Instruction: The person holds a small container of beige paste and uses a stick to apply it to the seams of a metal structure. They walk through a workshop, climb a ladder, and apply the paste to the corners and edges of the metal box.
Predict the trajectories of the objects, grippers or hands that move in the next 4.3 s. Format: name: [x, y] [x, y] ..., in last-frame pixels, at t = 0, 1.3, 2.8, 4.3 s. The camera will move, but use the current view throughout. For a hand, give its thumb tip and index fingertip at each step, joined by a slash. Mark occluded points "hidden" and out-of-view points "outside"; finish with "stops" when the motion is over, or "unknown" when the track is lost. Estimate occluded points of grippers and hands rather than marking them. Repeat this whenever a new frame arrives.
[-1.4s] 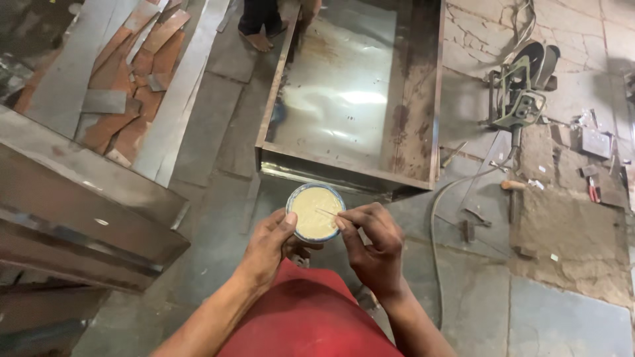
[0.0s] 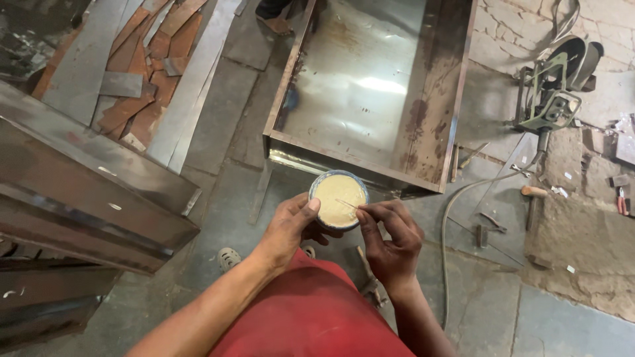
small blue-rimmed container of beige paste: [338, 199] [347, 193] [343, 186] [354, 196]
thin applicator stick: [350, 205] [364, 199] [363, 181] [373, 192]
left hand: [315, 198]/[334, 204] [325, 192]/[342, 195] [323, 185]/[337, 190] [333, 195]/[346, 202]
right hand: [360, 212]/[364, 206] [370, 195]/[373, 192] [371, 190]/[371, 183] [378, 203]/[378, 196]

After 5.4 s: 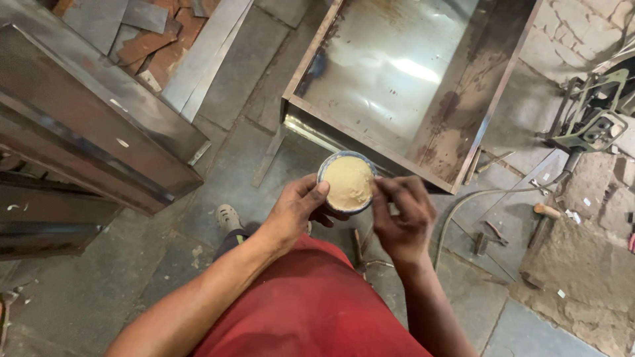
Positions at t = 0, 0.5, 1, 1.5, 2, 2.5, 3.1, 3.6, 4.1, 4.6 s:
small blue-rimmed container of beige paste: [347, 182] [356, 187] [365, 193] [400, 208] [414, 216] [419, 219] [425, 226] [424, 203] [429, 193] [421, 190]
thin applicator stick: [372, 178] [368, 199] [378, 209] [418, 226] [432, 236] [442, 237] [447, 249] [442, 226] [449, 213] [448, 208]
left hand: [324, 182]/[340, 191] [336, 186]/[349, 187] [346, 190]/[359, 191] [382, 204]/[390, 212] [397, 210]/[405, 219] [402, 212]/[409, 216] [411, 217]/[415, 227] [410, 194]/[414, 206] [414, 184]/[420, 196] [406, 183]/[413, 193]
right hand: [373, 188]/[375, 182] [373, 203]/[375, 197] [380, 216]/[384, 209] [420, 231]/[425, 224] [435, 245]/[441, 240] [446, 245]/[451, 239] [449, 259]/[455, 254] [445, 236]/[451, 229] [453, 224]/[458, 218] [452, 219]/[457, 215]

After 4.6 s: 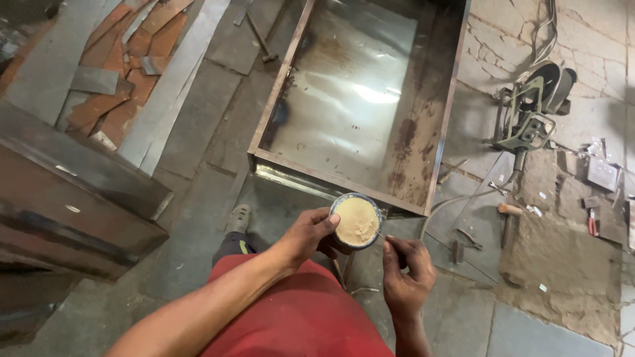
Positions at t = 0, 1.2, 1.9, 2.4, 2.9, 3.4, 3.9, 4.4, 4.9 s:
small blue-rimmed container of beige paste: [355, 220] [278, 161] [289, 170] [277, 192] [263, 177] [194, 121] [227, 71] [282, 62] [311, 109]
thin applicator stick: [382, 234] [289, 167] [285, 170] [287, 181] [264, 142] [243, 104] [222, 68] [290, 76] [292, 127]
left hand: [338, 215]/[350, 224] [256, 151]/[274, 166] [264, 166]/[282, 178] [255, 197]/[274, 197] [238, 183]/[259, 186] [169, 117]/[194, 132] [208, 56]/[220, 73] [279, 45]/[279, 57] [318, 112]/[313, 119]
right hand: [388, 245]/[391, 240] [296, 177]/[300, 169] [287, 178]/[286, 169] [294, 190]/[291, 181] [265, 183]/[264, 176] [197, 119]/[195, 110] [222, 74]/[223, 65] [295, 80]/[296, 81] [299, 123]/[296, 123]

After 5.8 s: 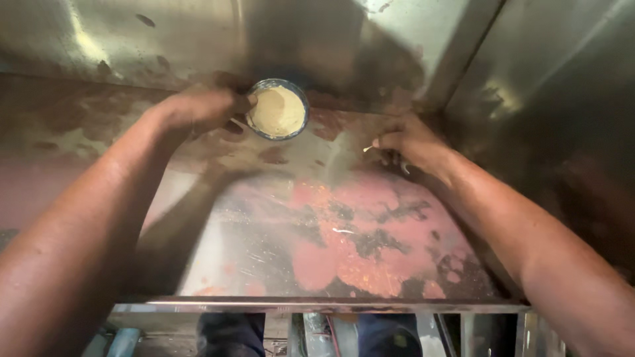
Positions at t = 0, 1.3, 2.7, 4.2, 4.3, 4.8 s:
small blue-rimmed container of beige paste: [277, 109] [287, 91] [281, 99] [283, 120] [283, 116] [279, 115]
thin applicator stick: [370, 148] [350, 154] [336, 112] [347, 174] [347, 174] [350, 157]
left hand: [276, 91]/[283, 91] [284, 71]/[291, 64] [267, 84]/[274, 84] [283, 98]/[295, 90] [283, 93]/[291, 81] [294, 83]/[306, 72]
right hand: [363, 140]/[361, 147] [343, 147]/[344, 149] [329, 102]/[328, 107] [340, 167]/[339, 171] [340, 167]/[343, 175] [341, 145]/[338, 149]

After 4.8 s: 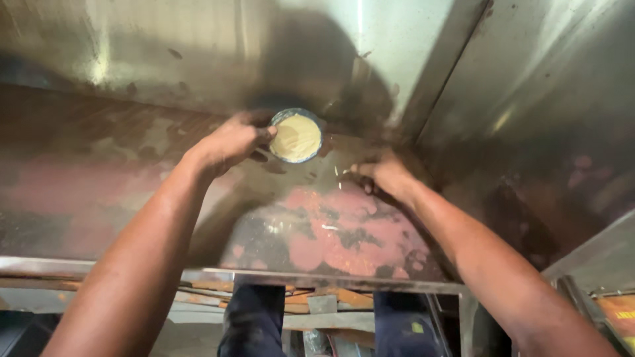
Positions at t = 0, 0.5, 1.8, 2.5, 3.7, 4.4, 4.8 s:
small blue-rimmed container of beige paste: [296, 136] [200, 174] [69, 99] [110, 104] [116, 98] [110, 94] [102, 90]
thin applicator stick: [347, 172] [375, 183] [221, 161] [197, 178] [200, 114] [204, 122] [200, 123]
left hand: [309, 114]/[316, 106] [197, 146]/[225, 125] [56, 78]/[89, 69] [84, 91]/[110, 92] [83, 90]/[110, 92] [80, 81]/[107, 83] [76, 74]/[106, 79]
right hand: [340, 162]/[338, 165] [362, 161]/[362, 166] [214, 153]/[217, 152] [199, 173]/[201, 176] [188, 99]/[196, 99] [197, 113]/[202, 109] [190, 116]/[195, 108]

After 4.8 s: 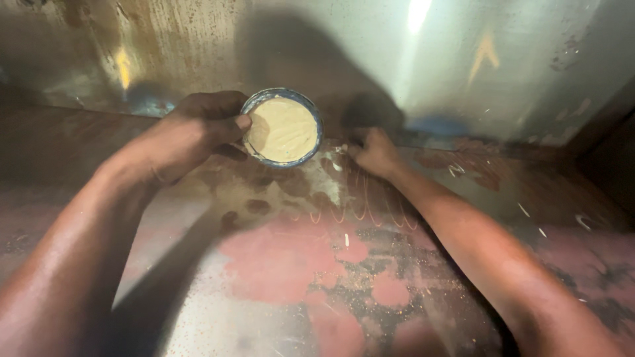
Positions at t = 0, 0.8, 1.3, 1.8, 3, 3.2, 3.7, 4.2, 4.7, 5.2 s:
small blue-rimmed container of beige paste: [282, 128] [267, 154] [35, 304] outside outside outside outside outside outside outside
thin applicator stick: [341, 148] [371, 225] [327, 290] [35, 192] [202, 192] [221, 197] [192, 227] [195, 185] hidden hidden
left hand: [263, 112]/[279, 110] [265, 119]/[297, 98] outside/[56, 198] unknown
right hand: [333, 140]/[333, 128] [356, 213]/[353, 214] [307, 254]/[320, 226] outside/[5, 154] [199, 185]/[198, 186] [220, 195]/[223, 192] [196, 223]/[202, 224] [194, 181]/[202, 184] [155, 117]/[168, 107] [153, 121]/[171, 115]

